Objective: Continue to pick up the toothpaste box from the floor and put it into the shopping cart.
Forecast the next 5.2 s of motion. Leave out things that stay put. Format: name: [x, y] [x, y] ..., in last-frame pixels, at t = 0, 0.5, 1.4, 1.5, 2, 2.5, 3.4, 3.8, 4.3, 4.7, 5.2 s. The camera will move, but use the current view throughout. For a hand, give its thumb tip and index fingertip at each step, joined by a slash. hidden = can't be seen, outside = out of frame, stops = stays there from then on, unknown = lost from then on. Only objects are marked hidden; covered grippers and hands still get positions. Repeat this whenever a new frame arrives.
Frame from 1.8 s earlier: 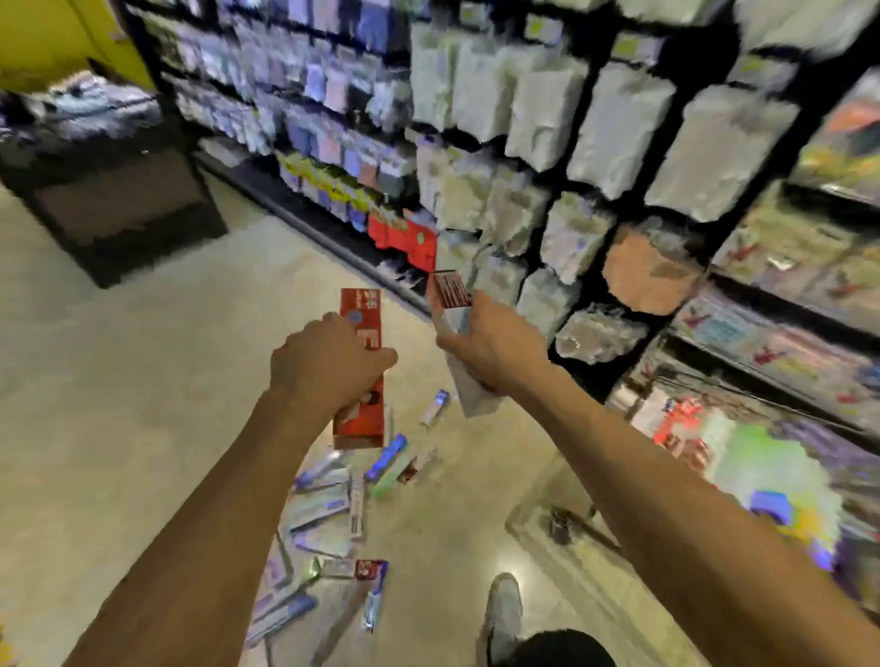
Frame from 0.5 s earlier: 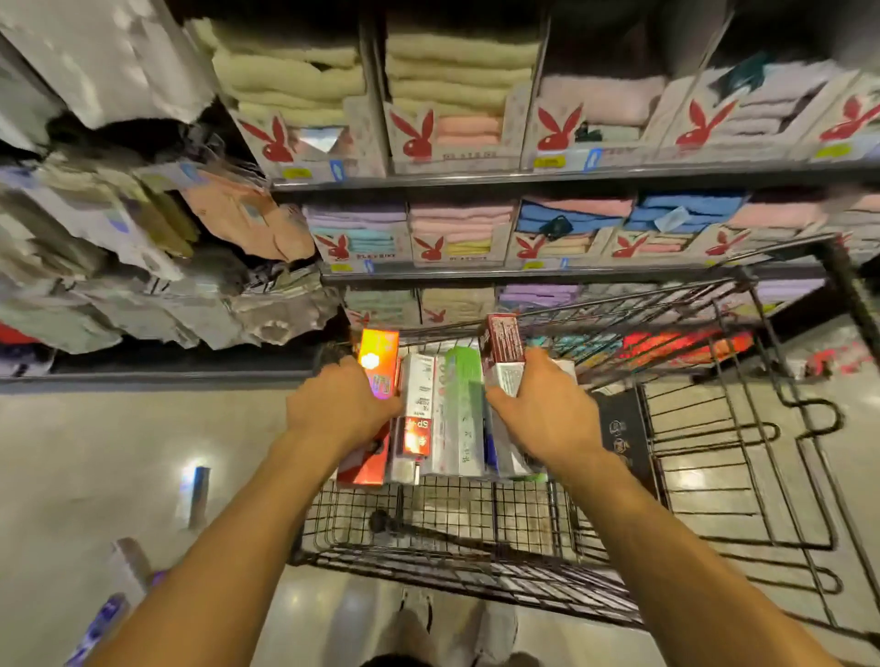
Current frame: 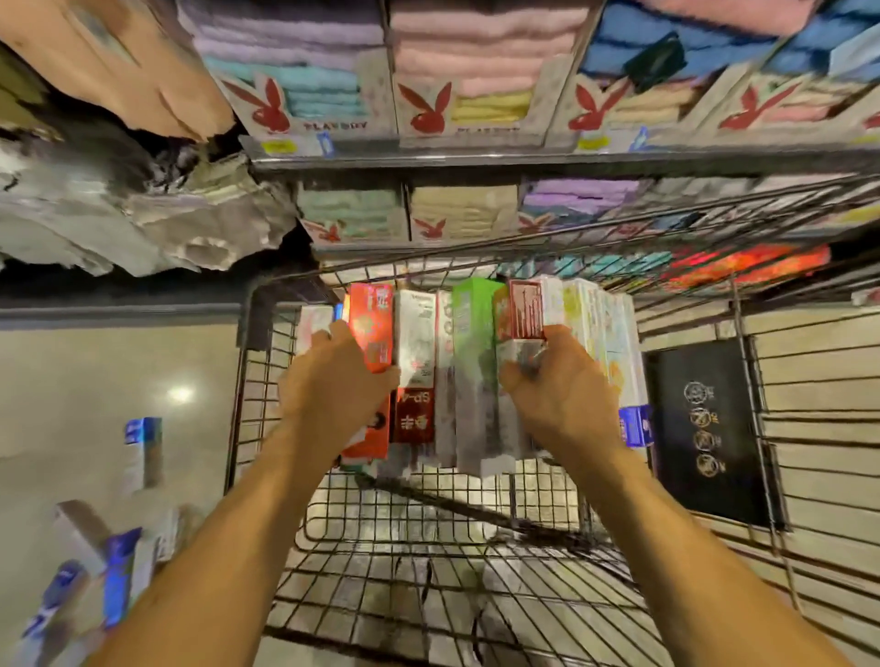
right hand: [510, 356]/[537, 347] [535, 365]/[563, 333] unknown

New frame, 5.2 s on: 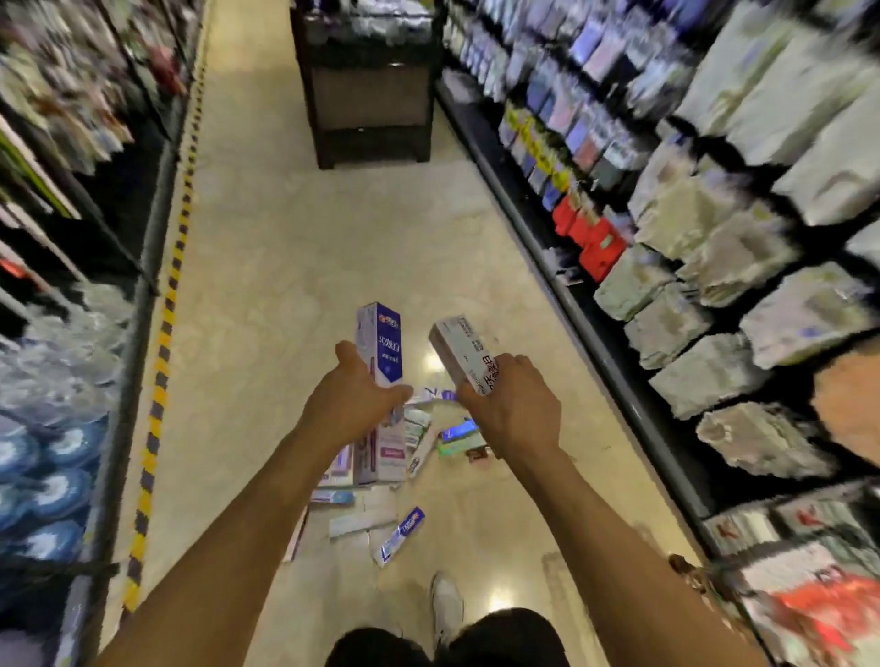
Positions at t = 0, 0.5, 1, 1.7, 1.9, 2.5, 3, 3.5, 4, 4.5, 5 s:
lilac and navy toothpaste box: [381, 393] [680, 501] outside [877, 606] [845, 588] [829, 583] [817, 586] stops
white toothpaste box with black lettering and maroon end: [472, 364] [842, 548] outside outside outside outside outside stops
left hand: [413, 388]/[365, 358] [729, 519]/[678, 452] outside outside [875, 607]/[853, 569] [848, 598]/[833, 566] outside outside [566, 417]/[513, 372] [317, 464]/[304, 442] [347, 519]/[344, 498]
right hand: [462, 382]/[488, 376] [826, 561]/[873, 589] outside outside outside outside outside outside [648, 407]/[661, 370] [406, 446]/[423, 433] [389, 512]/[410, 499]

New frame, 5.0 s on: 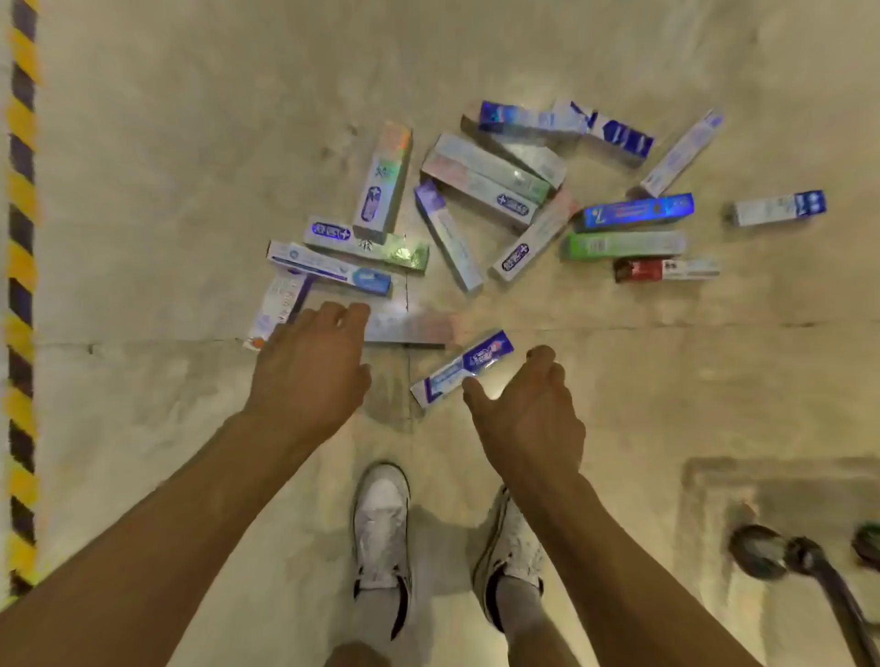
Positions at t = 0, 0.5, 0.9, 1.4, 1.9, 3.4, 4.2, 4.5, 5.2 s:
pale pink and silver toothpaste box: [392, 327] [404, 329] [407, 334] [458, 330] hidden outside outside outside outside
blue Crest toothpaste box: [462, 369] [463, 369] [473, 363] [622, 350] hidden hidden outside outside outside
left hand: [364, 368]/[361, 313] [399, 351]/[399, 317] [410, 358]/[390, 328] [501, 368]/[421, 325] unknown
right hand: [472, 376]/[528, 357] [438, 362]/[497, 357] [458, 368]/[490, 357] [601, 380]/[660, 327] unknown

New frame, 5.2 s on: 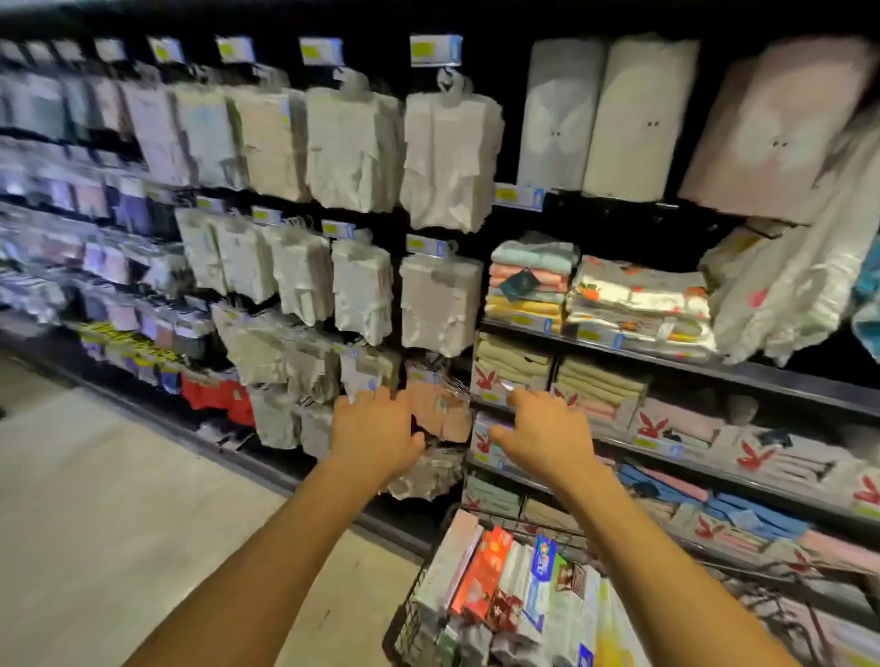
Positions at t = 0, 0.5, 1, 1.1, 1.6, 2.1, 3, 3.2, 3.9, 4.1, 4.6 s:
left hand: [424, 430]/[399, 399] outside outside outside outside outside outside outside outside outside outside
right hand: [491, 423]/[510, 407] outside outside outside outside outside outside outside outside outside outside

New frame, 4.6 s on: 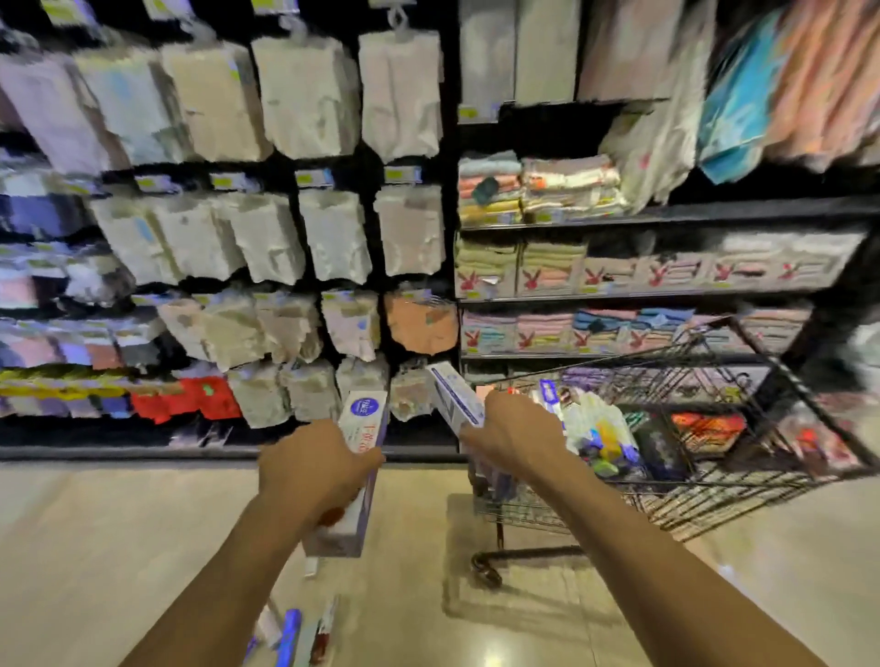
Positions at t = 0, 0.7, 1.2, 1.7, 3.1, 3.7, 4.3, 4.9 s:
white toothpaste box with red lettering and blue round logo: [349, 473] [525, 368] [519, 390] [511, 409] [506, 398] stops
white and light-blue toothpaste box: [470, 424] [623, 352] [590, 373] [572, 399] hidden hidden hidden hidden
small white and dark-red toothpaste box: [323, 633] [323, 633] [323, 633] [323, 633] [323, 633] [323, 633] [323, 633] [335, 619]
left hand: [386, 448]/[343, 449] [552, 351]/[519, 352] [536, 373]/[513, 371] [525, 395]/[503, 389] [417, 332]/[384, 336] [261, 478]/[233, 488] [242, 603]/[226, 599] [314, 661]/[298, 652]
right hand: [468, 428]/[488, 419] [617, 350]/[632, 353] [586, 371]/[597, 379] [567, 403]/[578, 406] [447, 302]/[443, 293] [320, 418]/[323, 403] [287, 550]/[294, 536] [323, 614]/[338, 607]

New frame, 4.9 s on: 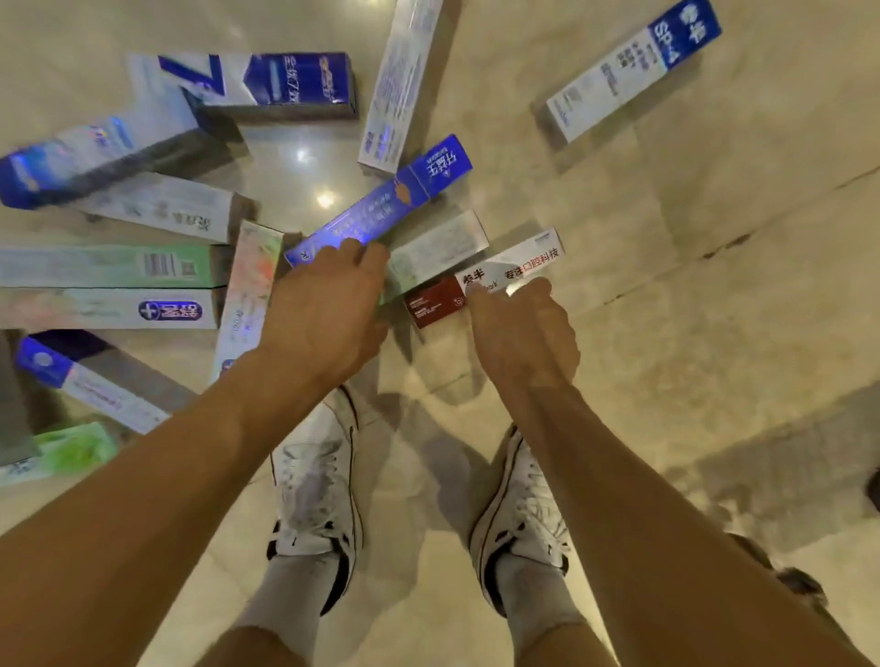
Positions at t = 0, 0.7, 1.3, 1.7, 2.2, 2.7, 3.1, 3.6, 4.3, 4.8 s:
small white and dark-red toothpaste box: [484, 278] [504, 284] hidden hidden hidden hidden hidden hidden hidden hidden
left hand: [382, 328]/[371, 267] [401, 307]/[374, 276] unknown
right hand: [481, 276]/[517, 292] [482, 281]/[527, 269] unknown

